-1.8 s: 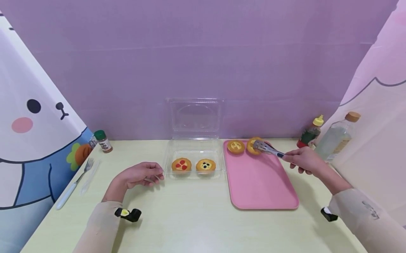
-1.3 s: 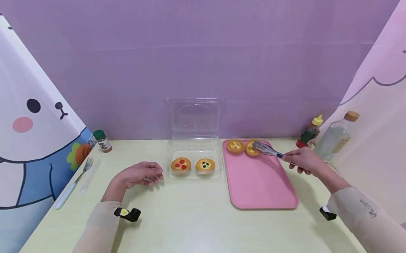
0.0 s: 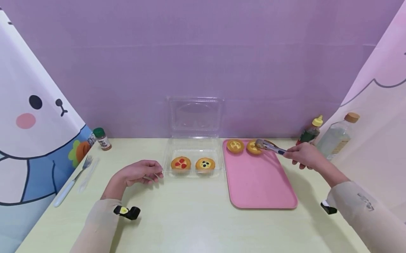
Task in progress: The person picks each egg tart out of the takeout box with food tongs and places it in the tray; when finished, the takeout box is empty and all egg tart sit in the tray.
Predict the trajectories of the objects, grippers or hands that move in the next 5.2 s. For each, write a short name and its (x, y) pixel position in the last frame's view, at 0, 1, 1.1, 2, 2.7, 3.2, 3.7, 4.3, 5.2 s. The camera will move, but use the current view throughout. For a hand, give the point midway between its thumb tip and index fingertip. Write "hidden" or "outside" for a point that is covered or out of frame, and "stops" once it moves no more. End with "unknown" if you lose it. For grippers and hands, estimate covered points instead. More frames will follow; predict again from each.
metal food tongs: (273, 147) (273, 147) (272, 148) (279, 145) (260, 142) (239, 149) (219, 157) (207, 159) (201, 162)
right hand: (284, 156) (283, 156) (283, 157) (285, 154) (267, 147) (246, 154) (227, 161) (213, 162) (207, 164)

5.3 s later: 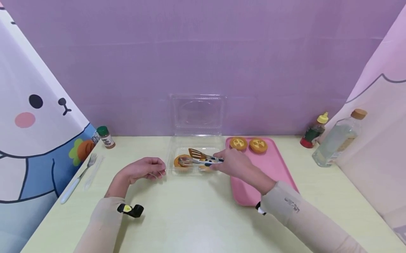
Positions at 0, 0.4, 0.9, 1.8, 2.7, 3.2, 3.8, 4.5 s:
metal food tongs: (204, 160) (202, 160) (200, 160) (201, 158) (204, 152) (209, 150) (223, 150) (240, 148)
egg tart with red strawberry topping: (183, 162) (183, 162) (183, 162) (181, 161) (182, 154) (186, 151) (199, 150) (215, 146)
right hand: (210, 162) (208, 163) (206, 163) (207, 162) (212, 156) (217, 155) (230, 155) (248, 154)

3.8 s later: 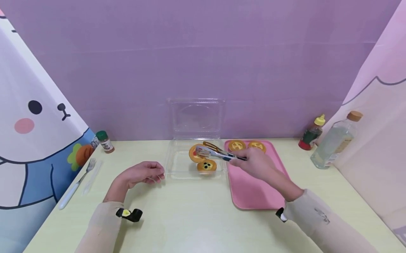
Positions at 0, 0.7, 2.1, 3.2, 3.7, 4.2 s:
metal food tongs: (221, 153) (238, 151) (264, 161) (259, 165) stops
egg tart with red strawberry topping: (198, 153) (213, 149) (242, 157) (239, 163) stops
right hand: (229, 158) (247, 157) (274, 169) (270, 174) stops

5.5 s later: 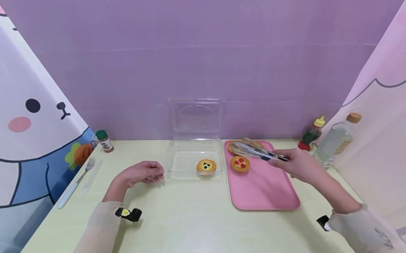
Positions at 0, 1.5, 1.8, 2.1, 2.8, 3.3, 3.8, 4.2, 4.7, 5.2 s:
metal food tongs: (261, 153) (226, 161) (225, 161) (223, 162) (221, 162) (220, 162) (221, 161) stops
right hand: (268, 158) (233, 165) (232, 166) stops

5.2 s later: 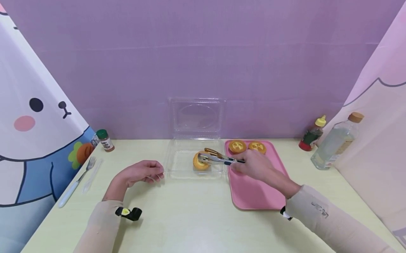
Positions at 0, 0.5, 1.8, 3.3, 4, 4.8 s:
metal food tongs: (223, 159) (224, 154) (237, 149) (277, 149) (285, 160) (282, 165)
egg tart with dark blueberry topping: (202, 161) (203, 156) (213, 149) (254, 146) (262, 157) (261, 163)
right hand: (229, 164) (232, 160) (245, 155) (287, 159) (296, 169) (293, 173)

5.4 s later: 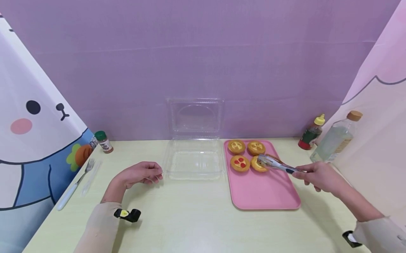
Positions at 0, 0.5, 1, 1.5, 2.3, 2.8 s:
metal food tongs: (281, 165) (281, 166) (283, 163) (301, 152) (303, 161) (303, 165)
right hand: (292, 174) (292, 174) (295, 171) (311, 162) (310, 172) (312, 177)

